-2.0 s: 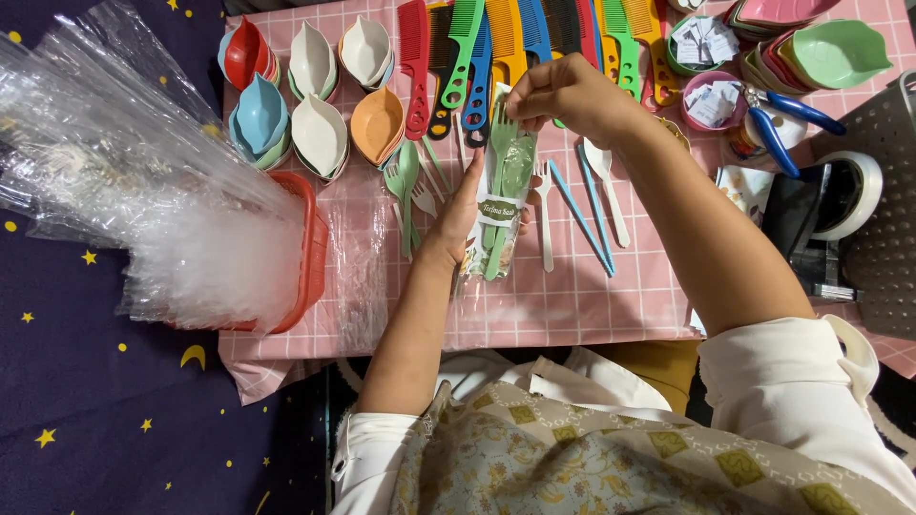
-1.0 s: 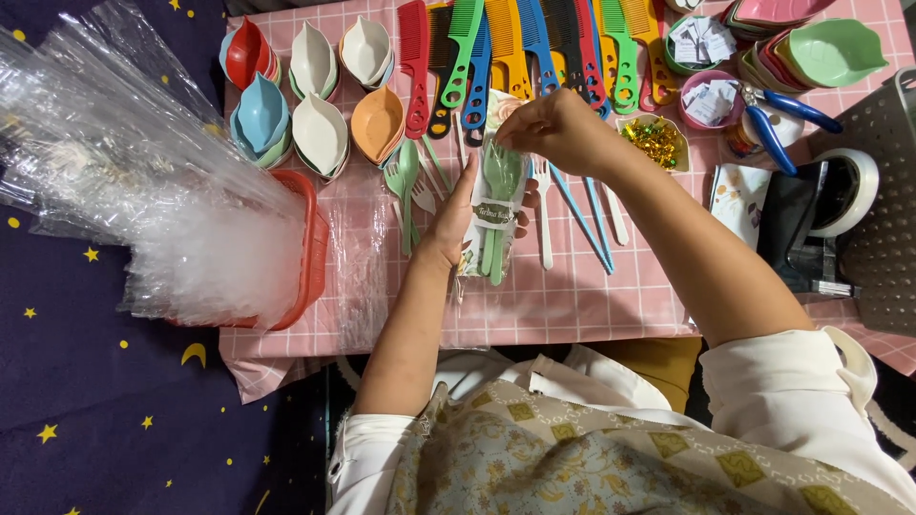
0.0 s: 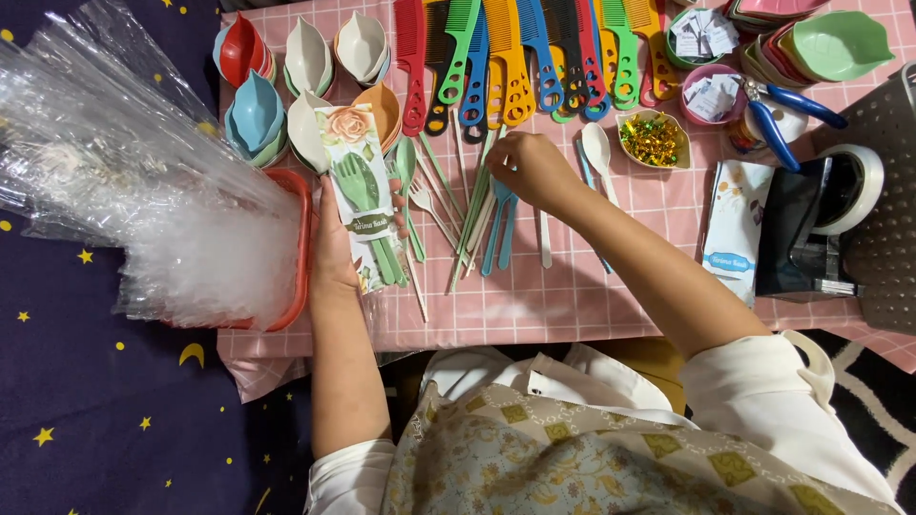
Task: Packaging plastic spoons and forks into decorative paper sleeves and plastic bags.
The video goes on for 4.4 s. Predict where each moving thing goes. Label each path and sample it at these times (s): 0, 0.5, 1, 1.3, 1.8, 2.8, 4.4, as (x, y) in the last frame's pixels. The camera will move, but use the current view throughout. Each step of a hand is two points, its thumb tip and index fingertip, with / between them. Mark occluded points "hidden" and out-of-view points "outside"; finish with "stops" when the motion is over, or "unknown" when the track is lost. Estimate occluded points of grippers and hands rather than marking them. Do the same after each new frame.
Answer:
floral paper sleeve in clear plastic bag: (364, 197) (361, 201) (364, 199) (366, 197) (377, 193) (383, 192) (424, 186)
green plastic fork: (365, 207) (362, 211) (365, 209) (368, 207) (379, 203) (385, 204) (422, 197)
pair of green chopsticks: (471, 217) (471, 217) (464, 215) (468, 223) (459, 221) (456, 222) (573, 81)
left hand: (323, 177)/(399, 182) (318, 184)/(394, 187) (325, 178)/(399, 184) (326, 177)/(401, 183) (339, 170)/(413, 179) (345, 169)/(421, 179) (391, 159)/(459, 177)
right hand: (496, 166)/(491, 167) (488, 151)/(482, 143) (485, 165)/(467, 159) (492, 177)/(472, 172) (501, 177)/(483, 172) (494, 173)/(488, 175) (576, 49)/outside

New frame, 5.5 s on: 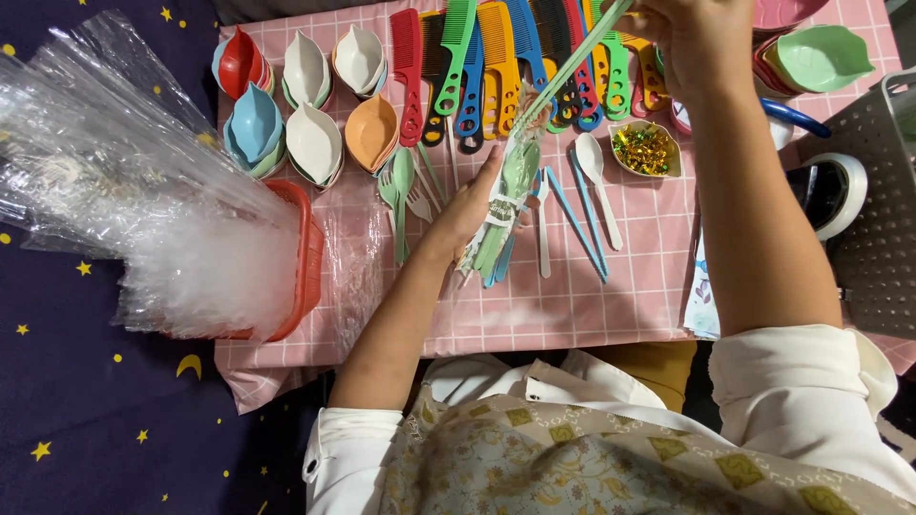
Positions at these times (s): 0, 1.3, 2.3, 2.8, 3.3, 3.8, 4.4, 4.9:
floral paper sleeve in clear plastic bag: (504, 197) (519, 187) (514, 194) (503, 226) (504, 228) (522, 205) (522, 210) (517, 210)
green plastic fork: (505, 203) (521, 199) (515, 204) (504, 242) (504, 243) (521, 221) stops
pair of green chopsticks: hidden (526, 145) (505, 185) (496, 220) (494, 223) (512, 203) stops
left hand: (497, 151)/(521, 162) (500, 147)/(554, 186) (494, 145)/(551, 172) (489, 138)/(549, 165) (478, 128)/(547, 151) (514, 232)/(519, 223) (508, 215)/(516, 207) (513, 205)/(519, 197)

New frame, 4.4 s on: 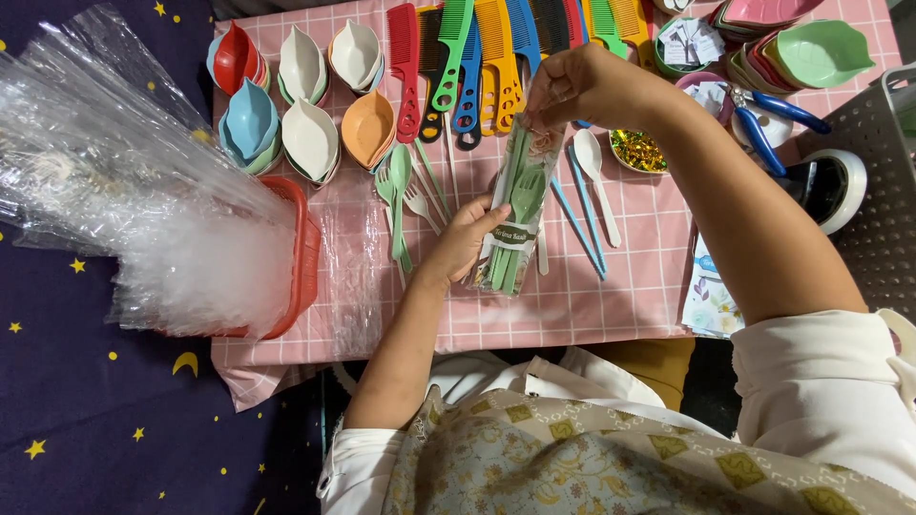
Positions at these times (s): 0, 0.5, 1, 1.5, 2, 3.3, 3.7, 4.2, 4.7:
floral paper sleeve in clear plastic bag: (521, 205) (515, 205) (519, 206) (485, 178) (504, 161) (506, 157) (533, 204) (537, 216) (563, 200)
green plastic fork: (518, 220) (515, 219) (520, 219) (492, 195) (512, 178) (517, 176) (537, 225) (538, 235) (557, 221)
pair of green chopsticks: (508, 203) (507, 204) (510, 206) (478, 189) (493, 168) (497, 167) (522, 212) (524, 222) (546, 207)
left hand: (507, 210)/(515, 202) (512, 200)/(517, 192) (526, 215)/(521, 177) (486, 186)/(462, 166) (522, 225)/(511, 198) (524, 231)/(519, 209) (519, 271)/(506, 273) (511, 281)/(516, 267) (510, 290)/(513, 277)
right hand: (538, 124)/(530, 113) (533, 127)/(534, 116) (528, 128)/(529, 119) (537, 172)/(540, 134) (516, 262)/(520, 246) (525, 260)/(527, 256) (574, 133)/(570, 114) (583, 123)/(566, 120) (627, 88)/(614, 90)

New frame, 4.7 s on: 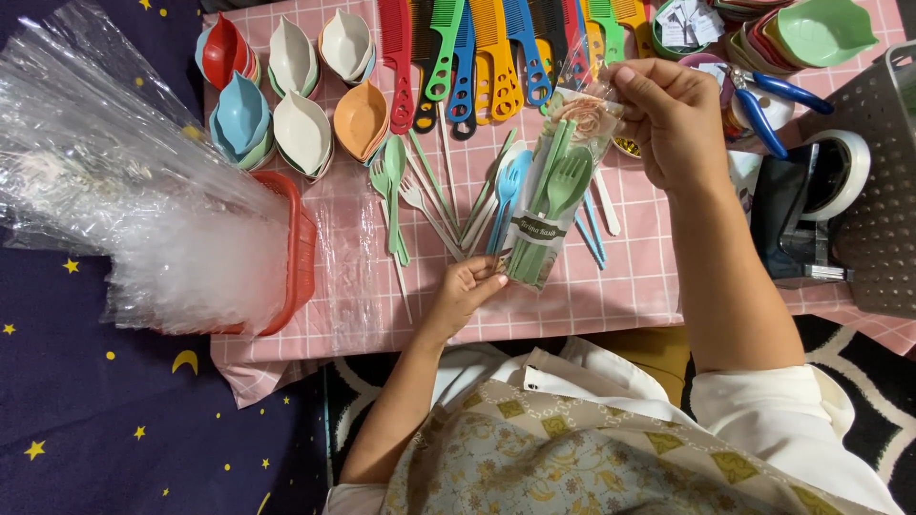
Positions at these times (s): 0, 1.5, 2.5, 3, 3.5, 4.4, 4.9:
floral paper sleeve in clear plastic bag: (557, 190) (519, 161) (508, 193) (513, 196) (515, 175) (525, 124) (523, 123)
left hand: (506, 282)/(509, 269) (485, 183)/(476, 163) (509, 261)/(494, 246) (508, 257)/(506, 257) (512, 254)/(502, 257) (520, 229)/(511, 235) (519, 228)/(511, 234)
right hand: (619, 73)/(606, 75) (549, 143)/(580, 135) (545, 245)/(566, 227) (550, 247)/(560, 227) (559, 247)/(569, 229) (845, 261)/(836, 258) (826, 263)/(827, 266)

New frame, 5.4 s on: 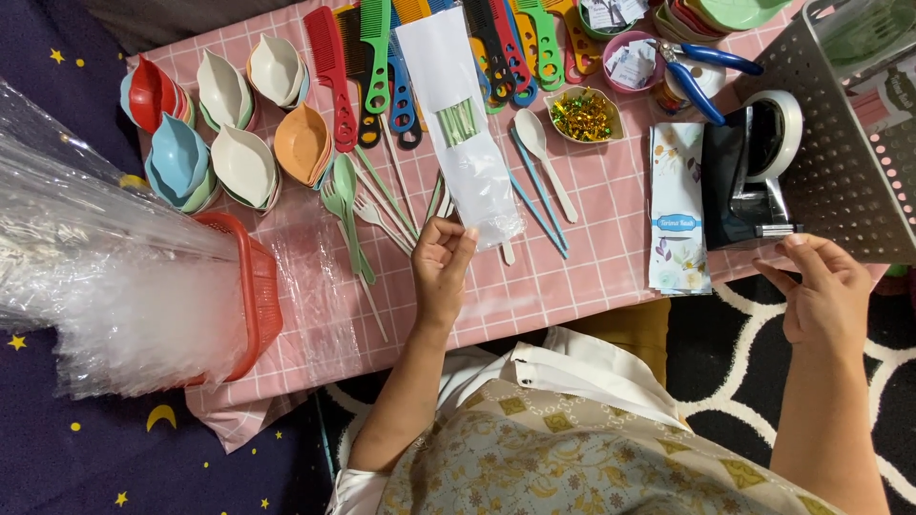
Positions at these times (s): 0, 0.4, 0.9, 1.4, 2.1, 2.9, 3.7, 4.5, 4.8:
floral paper sleeve in clear plastic bag: (459, 129) (468, 133) (481, 137) (475, 133) (456, 126) (457, 134) (461, 205) (430, 192) (427, 198)
small piece of clear tape: (784, 240) (778, 244) (772, 245) (726, 257) (498, 236) hidden hidden hidden hidden
left hand: (473, 232)/(466, 241) (479, 234)/(471, 242) (487, 238)/(479, 244) (483, 240)/(475, 247) (471, 239)/(465, 243) (474, 250)/(466, 254) (407, 240)/(430, 252) (426, 205)/(424, 191) (413, 188)/(407, 189)
right hand: (795, 234)/(786, 248) (782, 241)/(781, 246) (775, 244)/(782, 265) (728, 255)/(746, 278) (506, 230)/(502, 227) (491, 227)/(531, 184) (487, 177)/(469, 175) (481, 263)/(487, 258) (473, 275)/(476, 259)

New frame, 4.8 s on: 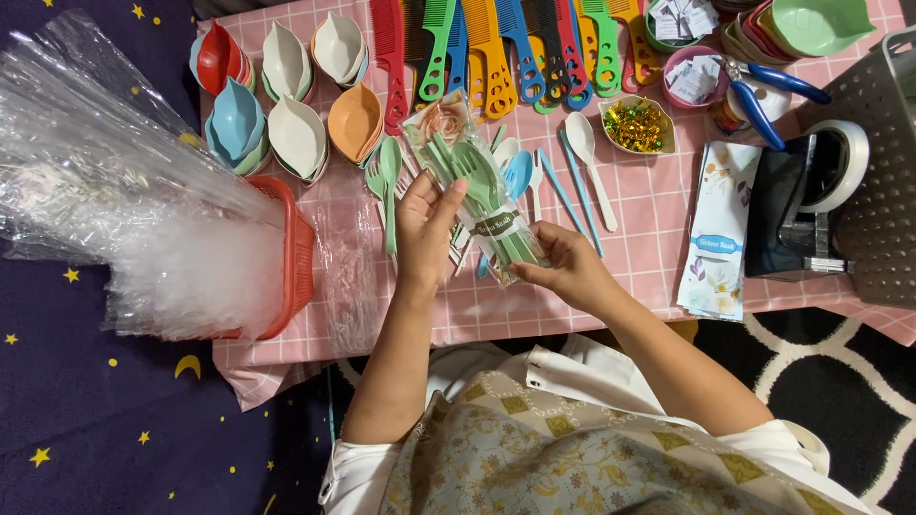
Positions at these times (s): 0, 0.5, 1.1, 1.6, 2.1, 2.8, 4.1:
floral paper sleeve in clear plastic bag: (475, 187) (486, 202) (473, 202) (474, 199) (471, 200) (468, 206) (475, 214)
green plastic fork: (488, 207) (497, 221) (482, 215) (484, 212) (484, 213) (475, 218) (484, 229)
pair of green chopsticks: (469, 200) (480, 216) (466, 215) (469, 212) (469, 214) (461, 220) (467, 227)
left hand: (465, 175)/(459, 175) (456, 176)/(425, 144) (417, 156)/(412, 140) (410, 164)/(412, 160) (419, 170)/(413, 155) (417, 170)/(412, 163) (404, 164)/(417, 158)
right hand: (508, 270)/(512, 254) (520, 282)/(527, 279) (528, 288)/(523, 253) (531, 282)/(532, 250) (528, 279)/(531, 248) (520, 289)/(523, 256) (523, 278)/(520, 267)

